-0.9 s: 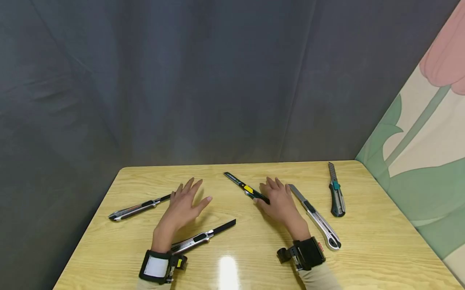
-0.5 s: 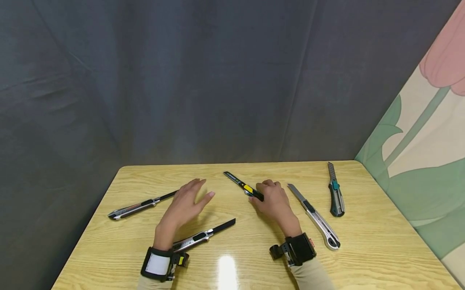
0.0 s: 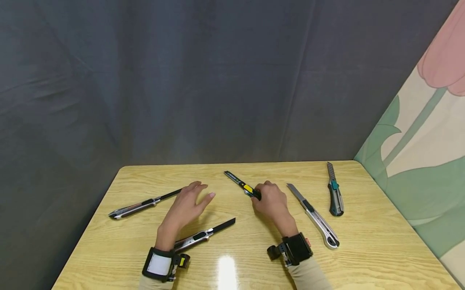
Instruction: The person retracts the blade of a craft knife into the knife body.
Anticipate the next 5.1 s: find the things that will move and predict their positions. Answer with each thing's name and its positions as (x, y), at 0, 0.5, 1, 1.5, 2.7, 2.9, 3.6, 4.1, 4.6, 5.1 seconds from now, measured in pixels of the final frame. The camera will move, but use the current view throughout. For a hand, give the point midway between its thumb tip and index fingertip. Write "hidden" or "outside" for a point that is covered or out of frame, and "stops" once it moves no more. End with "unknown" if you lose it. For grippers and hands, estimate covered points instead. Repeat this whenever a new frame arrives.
black craft knife with yellow slider: (251, 190) (249, 186) (246, 181) (247, 184) (242, 181) (243, 181) (243, 183) (244, 183) (246, 185) (247, 186)
left hand: (215, 190) (218, 192) (229, 194) (236, 197) (246, 199) stops
right hand: (259, 195) (257, 190) (253, 186) (252, 182) (247, 177) (247, 177) (248, 177) (249, 176) (253, 172) (255, 171)

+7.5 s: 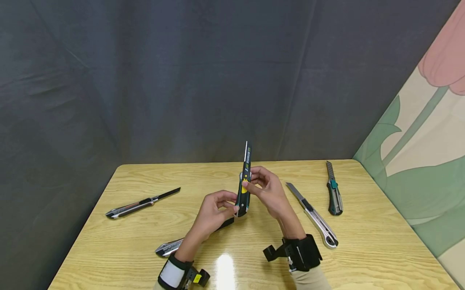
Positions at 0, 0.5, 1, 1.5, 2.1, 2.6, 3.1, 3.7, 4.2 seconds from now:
right hand: (249, 179) (248, 180) (247, 180) (246, 183) (246, 185) (246, 186) (244, 188) stops

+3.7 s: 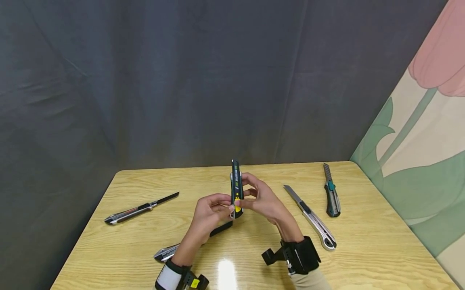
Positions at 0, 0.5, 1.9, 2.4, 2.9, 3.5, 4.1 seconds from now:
black craft knife with yellow slider: (237, 189) (240, 186) (235, 189) (242, 197) (249, 197) (252, 201) (251, 203)
left hand: (239, 204) (239, 202) (237, 202) (243, 208) (247, 212) (244, 210) (233, 207)
right hand: (240, 191) (240, 190) (239, 194) (249, 194) (255, 195) (259, 199) (258, 200)

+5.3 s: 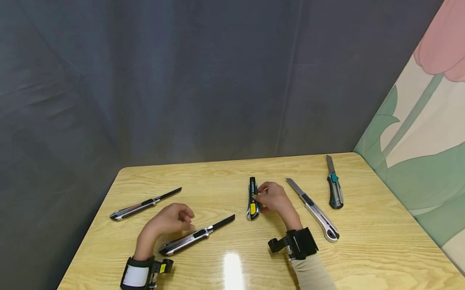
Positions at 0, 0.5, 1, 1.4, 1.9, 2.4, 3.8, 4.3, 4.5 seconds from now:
silver craft knife with black ribbed grip: (189, 240) (189, 240) (189, 241) (188, 241) (206, 226) (212, 209) (232, 186) stops
left hand: (199, 221) (199, 232) (200, 238) (200, 238) (213, 220) (219, 201) (233, 202) (235, 205) (235, 205)
right hand: (260, 195) (260, 194) (262, 193) (266, 185) (249, 186) (231, 186) (239, 174) stops

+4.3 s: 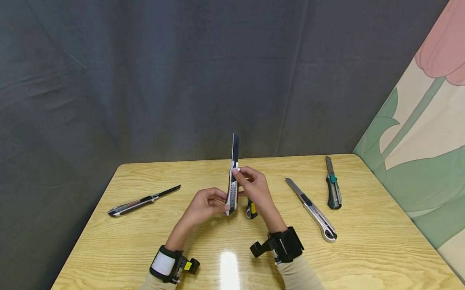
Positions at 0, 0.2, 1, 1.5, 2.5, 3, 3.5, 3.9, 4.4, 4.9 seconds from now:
right hand: (239, 173) (239, 172) (237, 174) (236, 176) (234, 178) (234, 180) (232, 179) (231, 181) stops

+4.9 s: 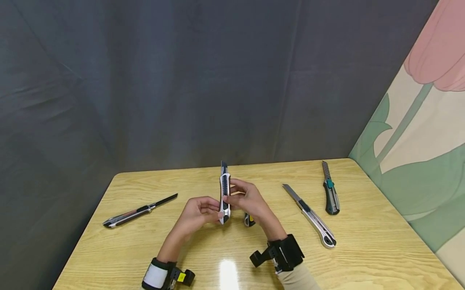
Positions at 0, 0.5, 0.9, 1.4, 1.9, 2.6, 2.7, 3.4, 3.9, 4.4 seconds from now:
silver craft knife with black ribbed grip: (225, 195) (225, 194) (224, 195) (224, 194) (224, 196) (221, 200) (221, 201) (221, 205) stops
left hand: (228, 212) (227, 210) (227, 211) (227, 210) (225, 211) (223, 214) (223, 214) (223, 217) (223, 216) (219, 215)
right hand: (228, 189) (228, 189) (228, 191) (228, 193) (228, 194) (230, 196) (231, 196) (255, 184) stops

